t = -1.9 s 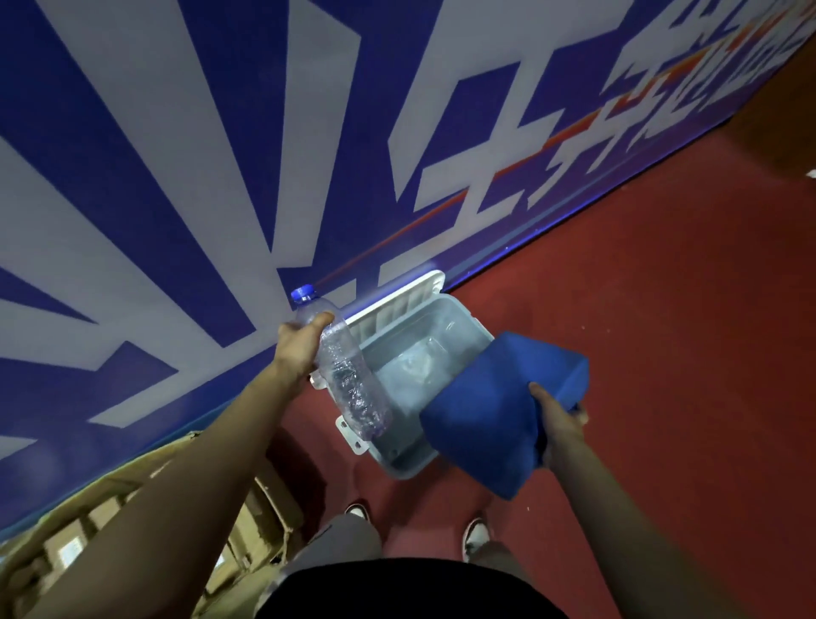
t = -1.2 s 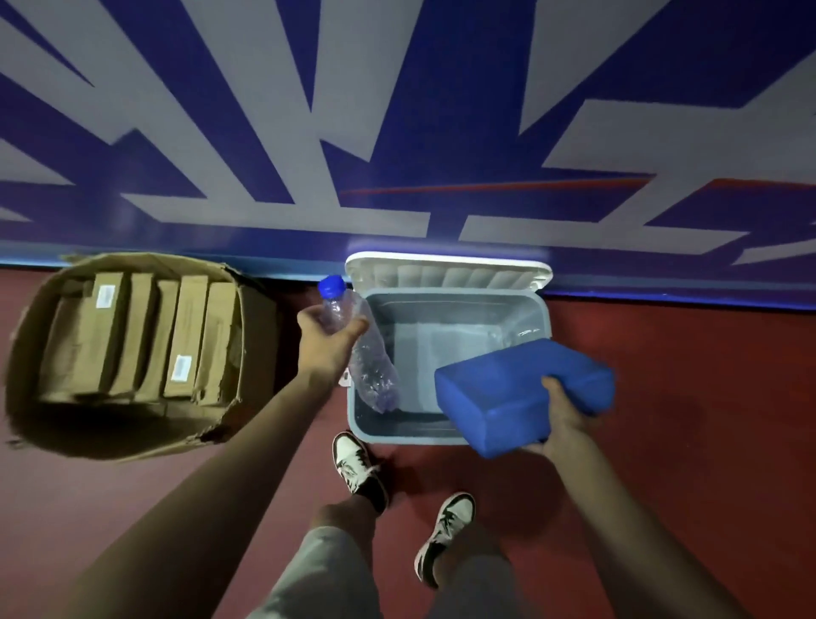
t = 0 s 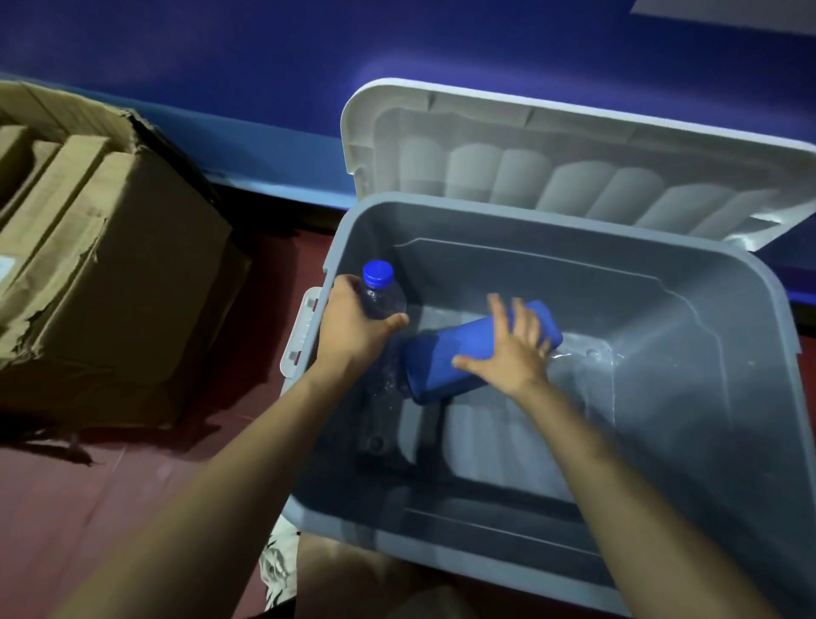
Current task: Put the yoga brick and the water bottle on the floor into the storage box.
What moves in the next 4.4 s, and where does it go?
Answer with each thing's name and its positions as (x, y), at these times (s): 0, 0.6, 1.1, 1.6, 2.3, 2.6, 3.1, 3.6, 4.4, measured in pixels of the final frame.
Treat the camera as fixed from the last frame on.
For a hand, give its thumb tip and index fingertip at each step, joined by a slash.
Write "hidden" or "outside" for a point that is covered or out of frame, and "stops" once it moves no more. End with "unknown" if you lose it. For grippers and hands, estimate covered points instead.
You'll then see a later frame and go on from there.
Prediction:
blue yoga brick: (478, 351) (514, 323) (495, 316) (488, 325) stops
clear bottle with dark blue cap: (380, 338) (391, 304) (396, 286) stops
left hand: (404, 317)/(372, 289) (416, 296)/(382, 270) (407, 311)/(373, 301) (393, 307)/(385, 313) unknown
right hand: (453, 362)/(496, 295) (492, 340)/(491, 277) (475, 336)/(473, 273) (499, 346)/(488, 318) unknown

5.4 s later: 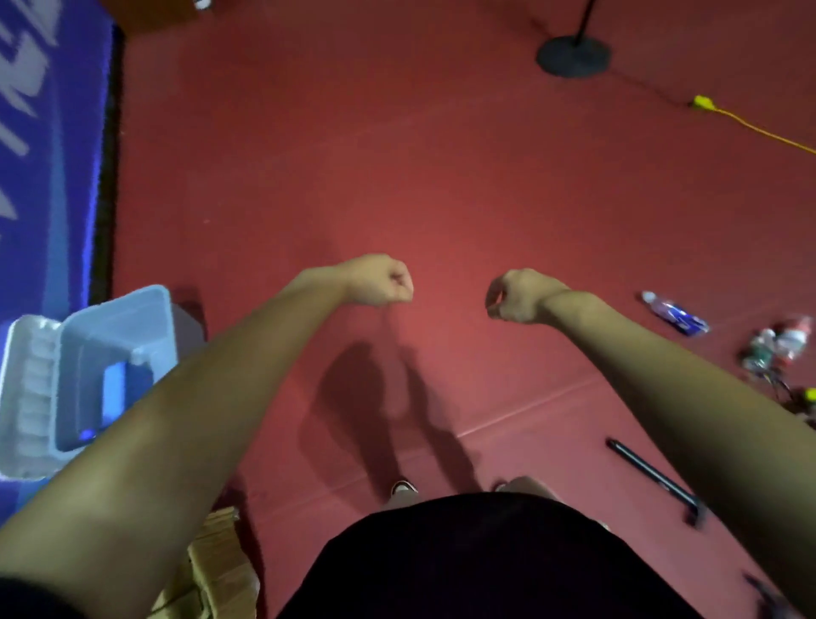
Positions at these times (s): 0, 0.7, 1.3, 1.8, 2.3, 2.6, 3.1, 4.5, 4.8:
left hand: (408, 298)/(413, 301) outside outside outside outside outside outside outside outside
right hand: (489, 309)/(484, 306) outside outside outside outside outside outside outside outside

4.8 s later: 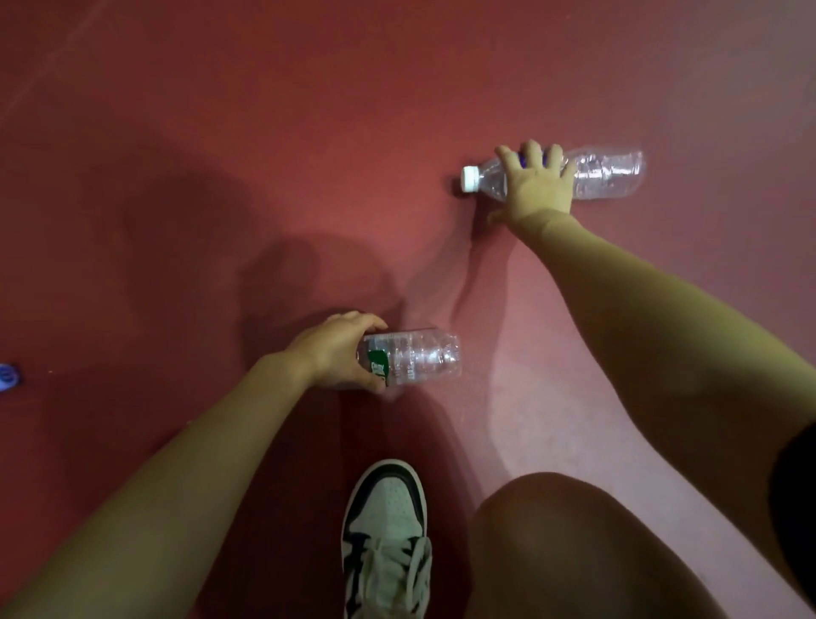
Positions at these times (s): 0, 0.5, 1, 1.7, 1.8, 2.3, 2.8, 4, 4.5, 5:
clear bottle with green label and white cap: (386, 359) (369, 308) hidden hidden hidden hidden hidden hidden hidden hidden
clear bottle with blue label and white cap: (555, 175) (539, 221) outside hidden hidden hidden hidden hidden hidden hidden
left hand: (385, 389)/(387, 326) (378, 342)/(374, 290) unknown
right hand: (489, 220)/(505, 147) (500, 198)/(535, 153) unknown

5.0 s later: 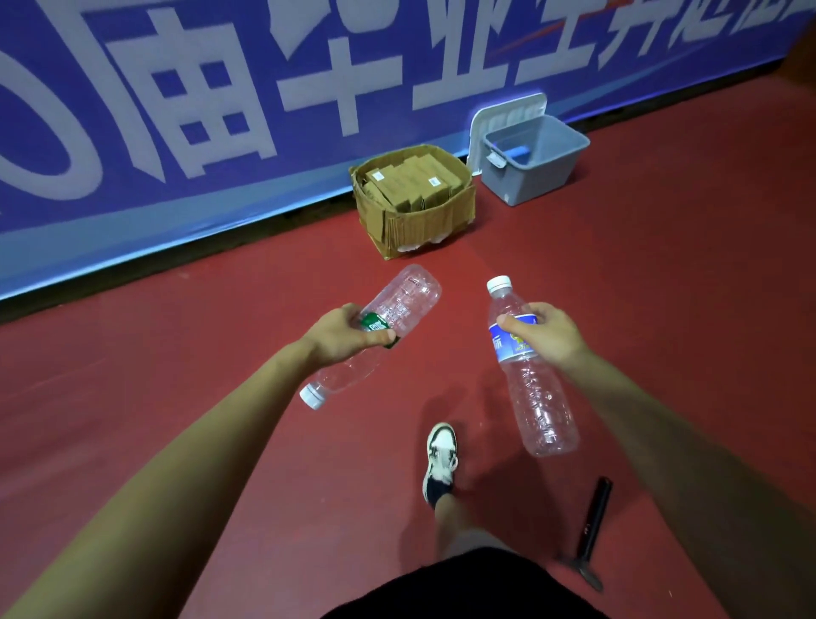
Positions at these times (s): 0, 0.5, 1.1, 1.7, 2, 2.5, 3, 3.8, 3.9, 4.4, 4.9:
clear bottle with green label and white cap: (374, 332) (362, 218) (413, 130) (496, 108) (511, 106) (524, 115) (515, 151) (515, 172) stops
clear bottle with blue label and white cap: (530, 368) (508, 239) (516, 172) (582, 136) (598, 123) (583, 123) (557, 144) (540, 170) stops
left hand: (396, 330)/(375, 324) (391, 158)/(374, 169) (434, 62)/(422, 76) (531, 39)/(519, 52) (546, 37)/(539, 46) (555, 40)/(555, 51) (543, 78)/(535, 92) (534, 97)/(530, 106) (535, 88)/(532, 96) (550, 44)/(546, 53) (555, 28)/(551, 37)
right hand: (497, 322)/(511, 324) (473, 162)/(484, 167) (491, 82)/(498, 88) (578, 44)/(582, 48) (600, 31)/(603, 33) (598, 38)/(601, 44) (566, 65)/(573, 79) (559, 92)/(555, 98) (561, 85)/(557, 92) (576, 47)/(572, 54) (581, 30)/(577, 35)

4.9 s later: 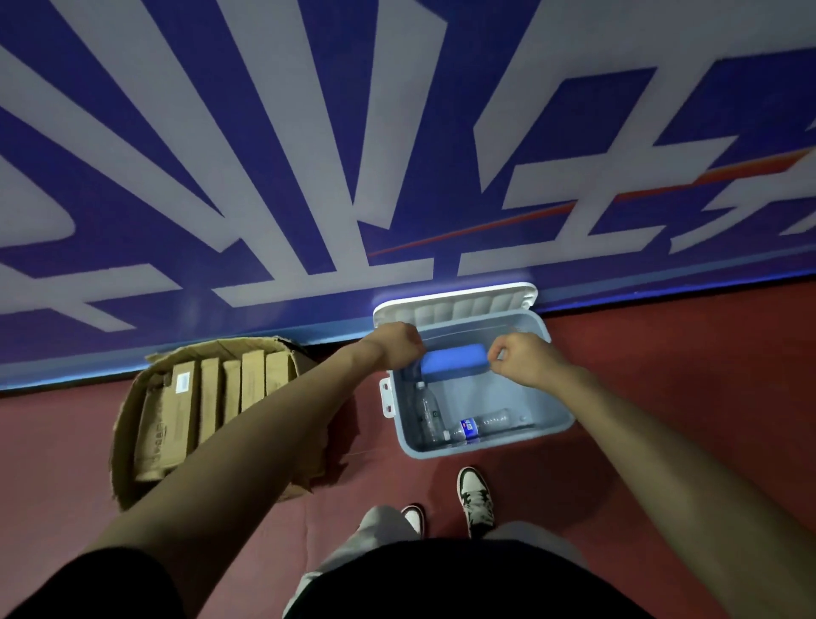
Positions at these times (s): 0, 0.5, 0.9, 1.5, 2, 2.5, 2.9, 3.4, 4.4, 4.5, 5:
left hand: (414, 348)/(412, 352) (396, 387)/(404, 396) (350, 494)/(352, 502) outside outside outside unknown
right hand: (496, 360)/(487, 361) (481, 418)/(472, 416) (442, 558)/(442, 543) outside outside outside unknown

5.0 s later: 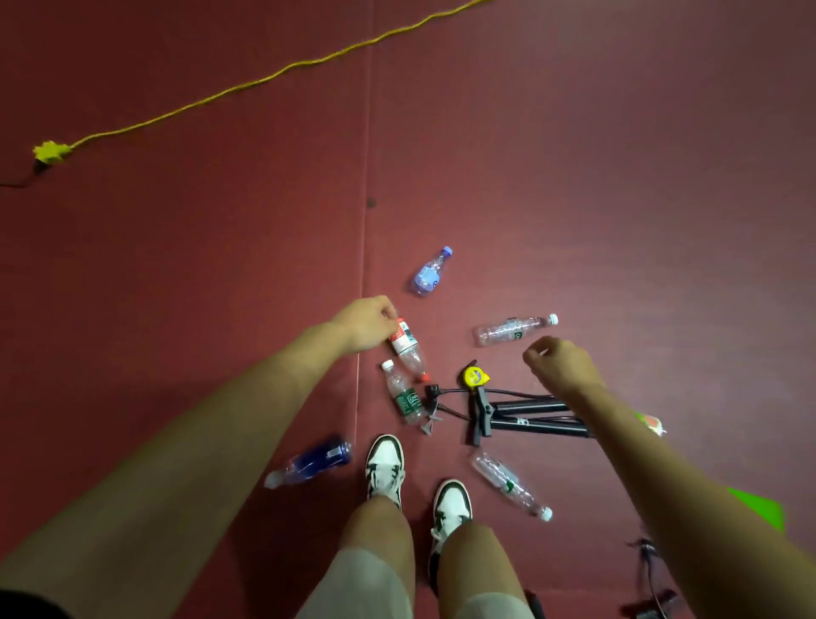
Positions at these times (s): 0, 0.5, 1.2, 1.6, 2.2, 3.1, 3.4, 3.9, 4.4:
small bottle with light blue label and cap: (431, 272) (431, 274) (435, 270) (452, 282) (499, 290) outside outside outside hidden
clear bottle with green label and white cap: (514, 331) (513, 329) (515, 329) (523, 336) (633, 421) outside outside hidden hidden
left hand: (391, 320)/(393, 319) (427, 285)/(422, 273) (439, 288)/(430, 263) (457, 301)/(450, 265) (529, 333)/(515, 250) outside outside unknown
right hand: (530, 353)/(523, 356) (500, 323)/(528, 328) (497, 315)/(533, 328) (507, 325)/(548, 335) (646, 419)/(686, 400) outside outside unknown

